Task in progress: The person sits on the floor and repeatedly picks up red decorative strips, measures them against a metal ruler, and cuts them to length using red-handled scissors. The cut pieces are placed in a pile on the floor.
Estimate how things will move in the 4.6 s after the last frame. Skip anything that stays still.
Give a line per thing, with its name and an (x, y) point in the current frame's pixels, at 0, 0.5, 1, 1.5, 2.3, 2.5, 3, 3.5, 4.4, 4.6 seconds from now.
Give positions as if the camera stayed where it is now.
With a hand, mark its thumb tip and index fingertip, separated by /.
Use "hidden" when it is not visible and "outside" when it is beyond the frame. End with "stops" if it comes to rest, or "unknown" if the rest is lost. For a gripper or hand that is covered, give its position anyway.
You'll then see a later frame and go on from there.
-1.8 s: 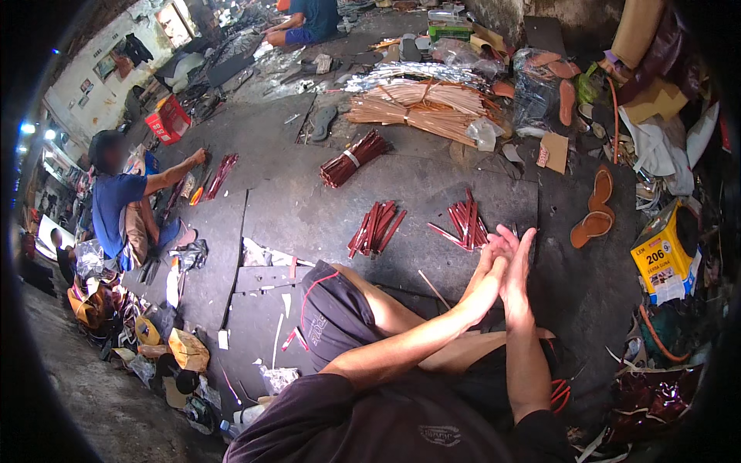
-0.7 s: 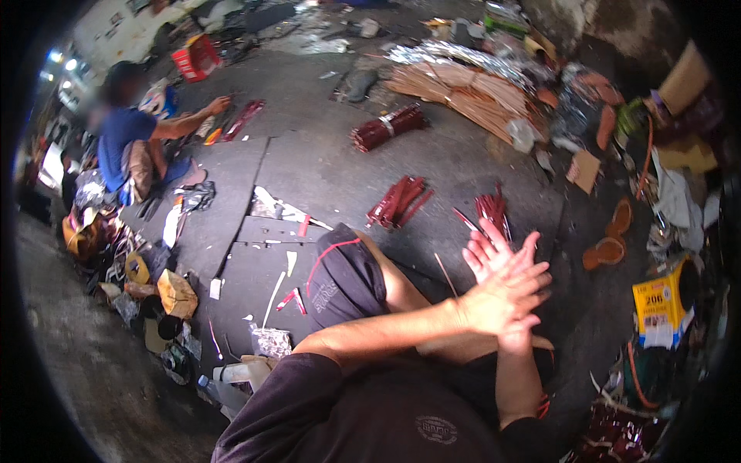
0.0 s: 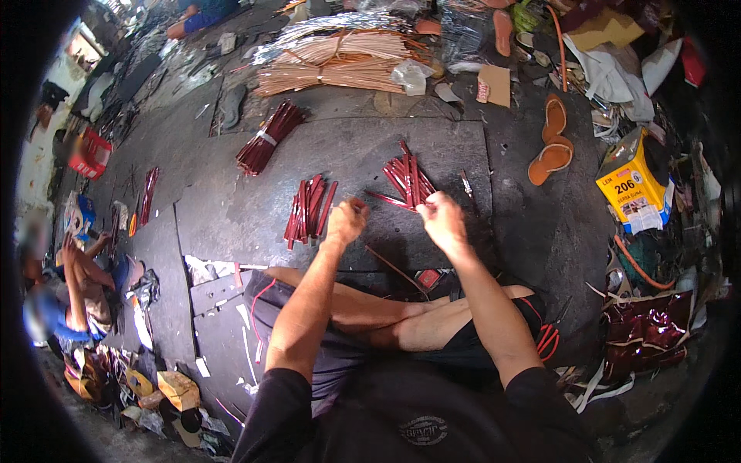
plain red strip: hidden hidden (396, 207) (385, 223) (391, 237) (391, 238) (386, 230) (386, 213) (398, 239) (395, 238)
red strip with metal ornament: (467, 185) (467, 185) (467, 185) (467, 189) (389, 225) (388, 227) (415, 203) hidden hidden hidden
left hand: (365, 209)/(361, 206) (374, 210)/(374, 206) (353, 192)/(361, 185) (356, 199)/(358, 191) (367, 207)/(371, 201) (366, 207)/(369, 202) (356, 205)/(360, 200) (347, 203)/(351, 196) (387, 244)/(386, 229) (392, 246)/(387, 239)
right hand: (424, 204)/(432, 199) (429, 200)/(431, 200) (439, 215)/(433, 217) (469, 205)/(478, 201) (405, 242)/(403, 240) (404, 246)/(403, 243) (426, 221)/(425, 216) (420, 219)/(414, 218) (416, 226)/(415, 227) (415, 233)/(416, 232)

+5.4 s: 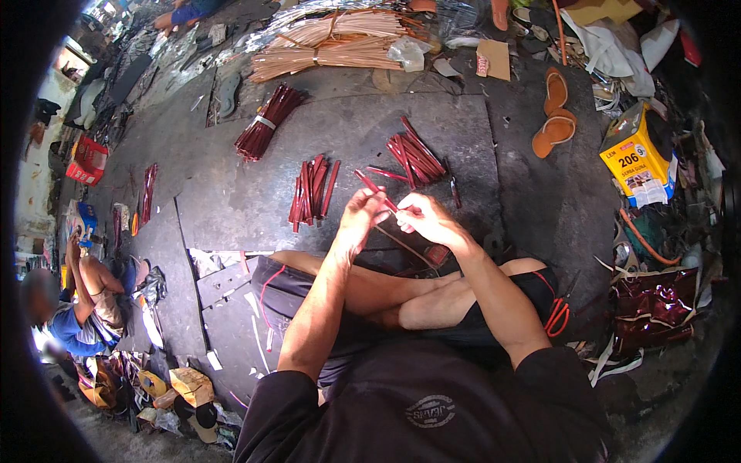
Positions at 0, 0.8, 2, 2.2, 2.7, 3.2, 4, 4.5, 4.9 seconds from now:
plain red strip: (377, 192) (385, 182) (403, 202) (406, 196) (409, 184) (383, 197) (391, 200) (398, 204) (386, 199)
red strip with metal ornament: (455, 192) hidden hidden hidden hidden (447, 175) (386, 182) (389, 184) (383, 187)
left hand: (382, 198)/(384, 192) (342, 172)/(348, 168) (403, 228)/(402, 181) (390, 208)/(387, 174) (384, 182)/(375, 160) (372, 189)/(377, 182) (379, 182)/(383, 175) (385, 186)/(388, 184) (372, 185)/(372, 180)
right hand: (397, 214)/(398, 213) (423, 194)/(414, 187) (430, 204)/(421, 189) (432, 195)/(424, 185) (434, 190)/(428, 187) (446, 191)/(457, 188) (406, 196)/(407, 191) (408, 199)/(405, 196) (411, 207)/(405, 209)

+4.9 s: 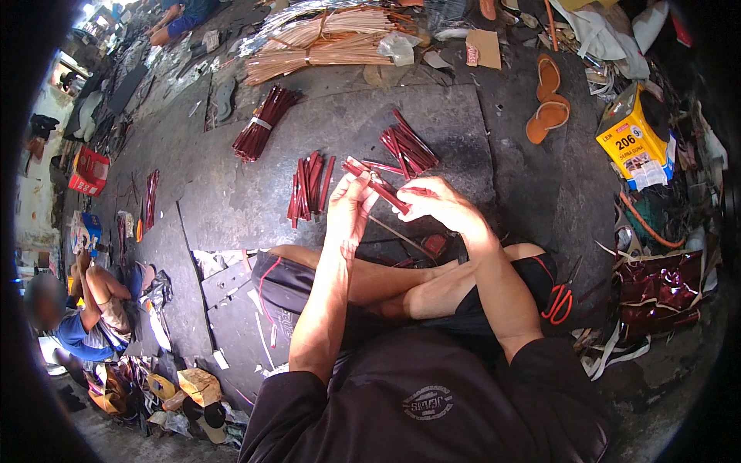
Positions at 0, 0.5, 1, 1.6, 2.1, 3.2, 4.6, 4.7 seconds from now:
plain red strip: (379, 190) (377, 188) (378, 192) (373, 185) (374, 185) (391, 198) (399, 204) (398, 204)
red strip with metal ornament: (377, 179) (375, 180) (376, 183) (372, 178) (371, 177) (391, 192) (399, 199) (398, 199)
left hand: (365, 177)/(364, 172) (345, 168)/(348, 161) (342, 173)/(345, 165) (334, 173)/(335, 167) (333, 173)/(333, 165) (366, 187)/(365, 188) (370, 197)/(364, 196) (366, 195)/(360, 194)
right hand: (403, 196)/(399, 199) (406, 197)/(402, 201) (410, 193)/(407, 199) (413, 185)/(406, 189) (411, 186)/(406, 187) (419, 192)/(418, 197) (431, 178)/(434, 174) (433, 178)/(432, 172)

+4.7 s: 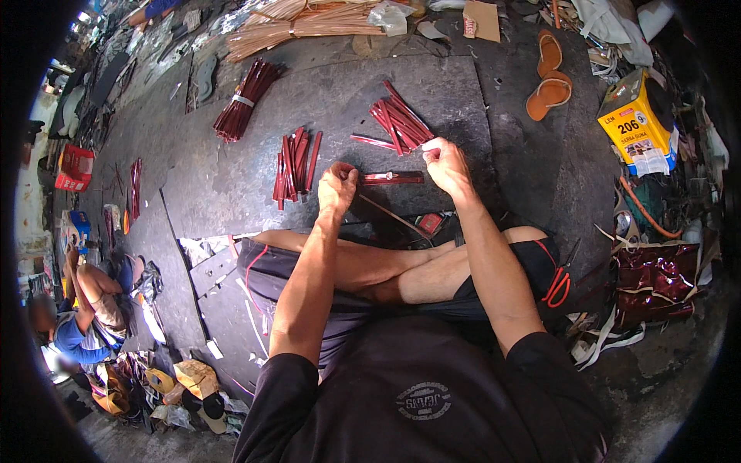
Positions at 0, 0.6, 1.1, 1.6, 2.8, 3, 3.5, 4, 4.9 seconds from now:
left hand: (355, 171)/(350, 170) (361, 167)/(358, 164) (374, 182)/(376, 178) (399, 225)/(402, 217) (378, 230)/(385, 237) (382, 222)/(391, 223) (388, 248)/(392, 252) (328, 203)/(357, 198) (305, 193)/(302, 190)
right hand: (427, 153)/(426, 147) (421, 149)/(421, 152) (576, 226)/(577, 230) (429, 243)/(412, 220) (424, 259)/(401, 244) (415, 249)/(389, 233) (426, 257)/(391, 257) (431, 210)/(419, 170) (486, 180)/(493, 162)

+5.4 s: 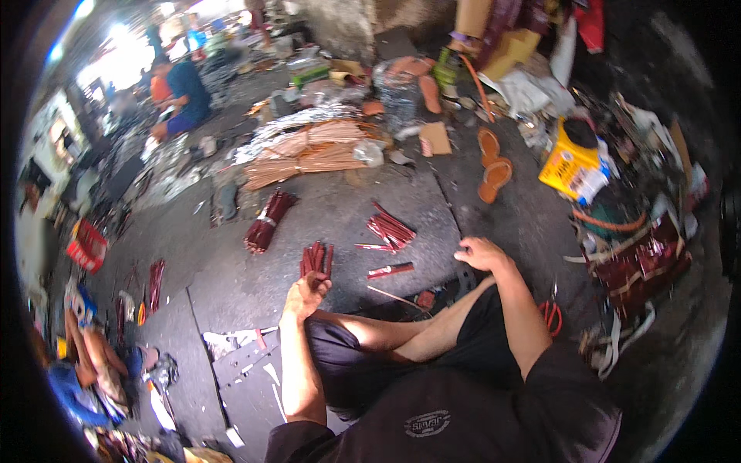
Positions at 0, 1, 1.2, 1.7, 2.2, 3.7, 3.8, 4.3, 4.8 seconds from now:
left hand: (328, 285)/(323, 280) (401, 313)/(384, 311) (394, 315)/(372, 318) (394, 325)/(381, 323) (309, 258)/(306, 255) (300, 245)/(305, 254) (295, 244)/(302, 253) (309, 243)/(314, 252) (312, 246)/(317, 251)
right hand: (457, 255)/(463, 244) (505, 314)/(495, 306) (501, 319)/(494, 309) (505, 247)/(506, 245) (441, 226)/(446, 217) (467, 233)/(468, 235) (465, 233)/(468, 234) stops

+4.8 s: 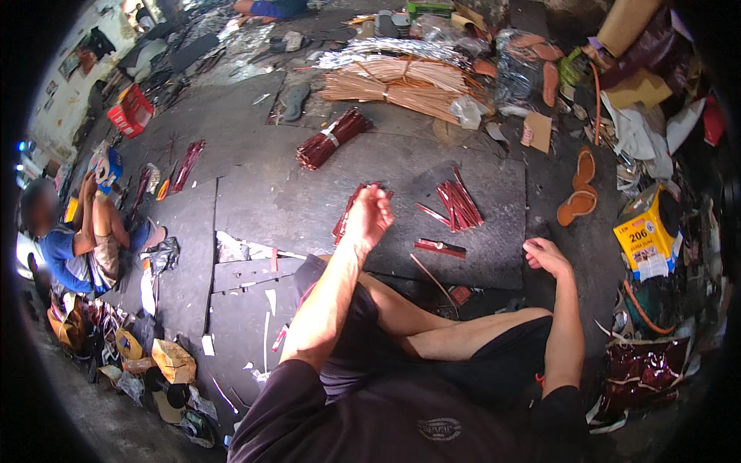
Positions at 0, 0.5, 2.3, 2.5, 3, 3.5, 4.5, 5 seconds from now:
red-handled scissors: (540, 381) hidden (595, 318) (561, 246) (480, 285) (461, 286) stops
left hand: (375, 187)/(379, 195) (360, 186)/(367, 193) (403, 230)/(405, 229) (423, 238)/(421, 236) (422, 270)/(425, 248) (422, 281)/(424, 252) stops
right hand: (526, 246)/(527, 246) (525, 246)/(526, 247) (593, 320)/(595, 314) (552, 256)/(544, 254) (484, 280)/(457, 302) (471, 271)/(442, 310) stops

